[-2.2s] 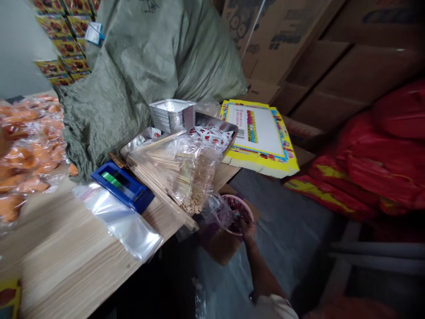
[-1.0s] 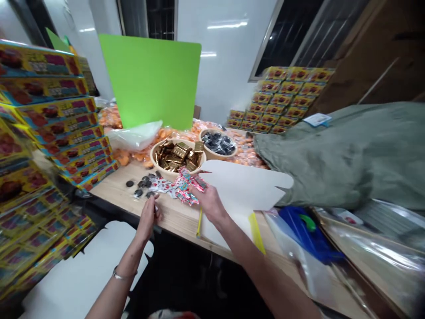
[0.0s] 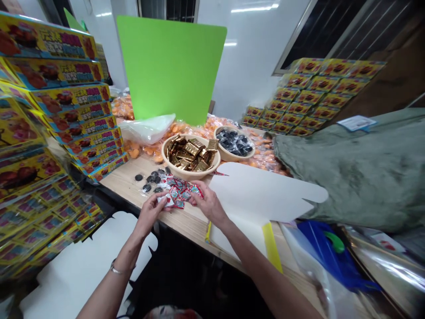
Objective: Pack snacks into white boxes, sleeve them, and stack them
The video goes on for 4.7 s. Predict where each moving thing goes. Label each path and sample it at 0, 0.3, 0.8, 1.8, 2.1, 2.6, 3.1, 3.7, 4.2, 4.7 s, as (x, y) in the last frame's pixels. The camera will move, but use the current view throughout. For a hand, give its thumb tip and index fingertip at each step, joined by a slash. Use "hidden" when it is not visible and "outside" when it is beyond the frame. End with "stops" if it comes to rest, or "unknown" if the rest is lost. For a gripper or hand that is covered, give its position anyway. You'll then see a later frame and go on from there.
black disc in clear wrapper: hidden hidden (146, 190) (232, 223) (234, 230) stops
wooden skewers in clear sleeve: hidden hidden hidden hidden hidden hidden hidden (234, 222) (236, 222) (251, 239)
left hand: (168, 197)/(168, 193) (174, 199)/(174, 200) (150, 191)/(150, 191) (225, 226)/(220, 226) (218, 217)/(222, 216) (220, 227)/(221, 226) (216, 232)/(220, 230) (230, 255)/(227, 257) unknown
right hand: (192, 192)/(190, 182) (183, 195)/(183, 189) (193, 202)/(188, 196) (238, 245)/(228, 243) outside/(403, 273) outside outside (250, 236)/(238, 231) (251, 234)/(243, 231) (281, 258)/(271, 253)

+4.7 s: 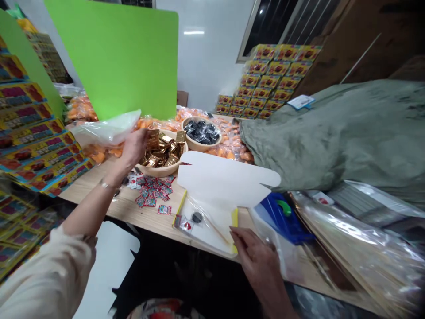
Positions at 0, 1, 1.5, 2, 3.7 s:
white folding box with yellow printed outside: (212, 206) (212, 206) (212, 206) (199, 203) (199, 206)
gold foil packet: (153, 139) (184, 211) (186, 222) (178, 227) (178, 227)
left hand: (148, 135)/(151, 137) (185, 192)/(186, 197) (192, 217)/(192, 219) (176, 209)/(171, 195) (172, 212)/(168, 204)
right hand: (234, 233)/(229, 230) (201, 206)/(201, 201) (280, 239)/(269, 235) (270, 234)/(269, 229) (290, 128)/(285, 126)

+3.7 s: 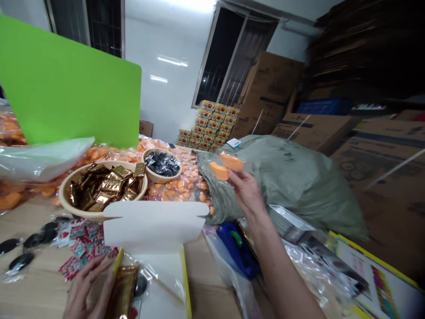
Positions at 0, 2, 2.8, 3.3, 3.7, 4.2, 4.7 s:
clear packet with two orange pieces: (224, 166) hidden (166, 282) (166, 282) (166, 282) (166, 282) hidden
clear packet with one round orange piece: hidden (12, 245) (126, 292) (124, 289) (125, 289) (127, 285) (127, 285)
small foil tray: (290, 222) (290, 222) (290, 222) (286, 221) (279, 217) (318, 209) (156, 282)
left hand: (116, 279)/(113, 265) outside/(16, 238) (125, 302)/(134, 278) (115, 289)/(130, 271) (112, 288)/(128, 271) (114, 292)/(126, 276) (156, 269)/(150, 243)

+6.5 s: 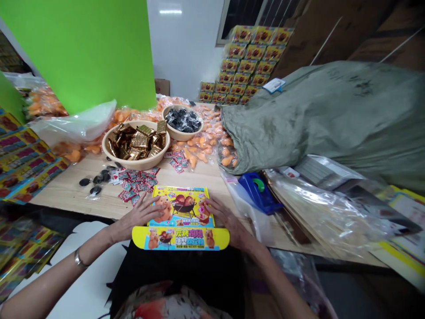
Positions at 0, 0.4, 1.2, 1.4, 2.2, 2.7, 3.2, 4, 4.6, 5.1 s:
white folding box with yellow printed outside: (181, 217) (180, 214) (181, 195) (179, 193) (184, 191) (183, 189) (186, 190) (196, 192) stops
left hand: (153, 229)/(163, 217) (152, 228)/(163, 210) (150, 208)/(152, 176) (138, 187)/(147, 187) (159, 184)/(159, 178) (161, 192)/(161, 182) (159, 193)/(166, 184) (174, 196)/(186, 183) stops
right hand: (211, 231)/(206, 208) (237, 232)/(225, 221) (210, 197)/(211, 186) (209, 193)/(210, 184) (208, 185)/(212, 179) (204, 192)/(204, 179) (206, 192)/(203, 187) (273, 198)/(273, 205) (288, 204)/(279, 208) (289, 221)/(277, 216)

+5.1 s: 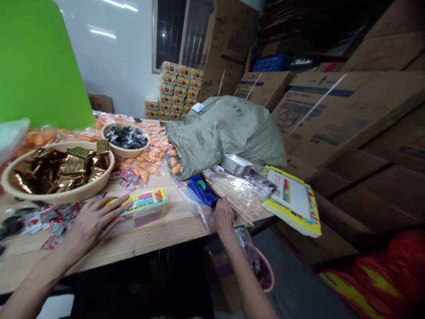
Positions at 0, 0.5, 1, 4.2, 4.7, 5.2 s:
white folding box with yellow printed outside: (141, 208) (137, 208) (140, 209) outside stops
left hand: (121, 218)/(133, 202) (122, 216)/(132, 202) (123, 216)/(131, 202) outside (36, 251)/(34, 238) outside
right hand: (222, 206)/(217, 205) (220, 212)/(217, 213) (145, 211)/(149, 223) unknown

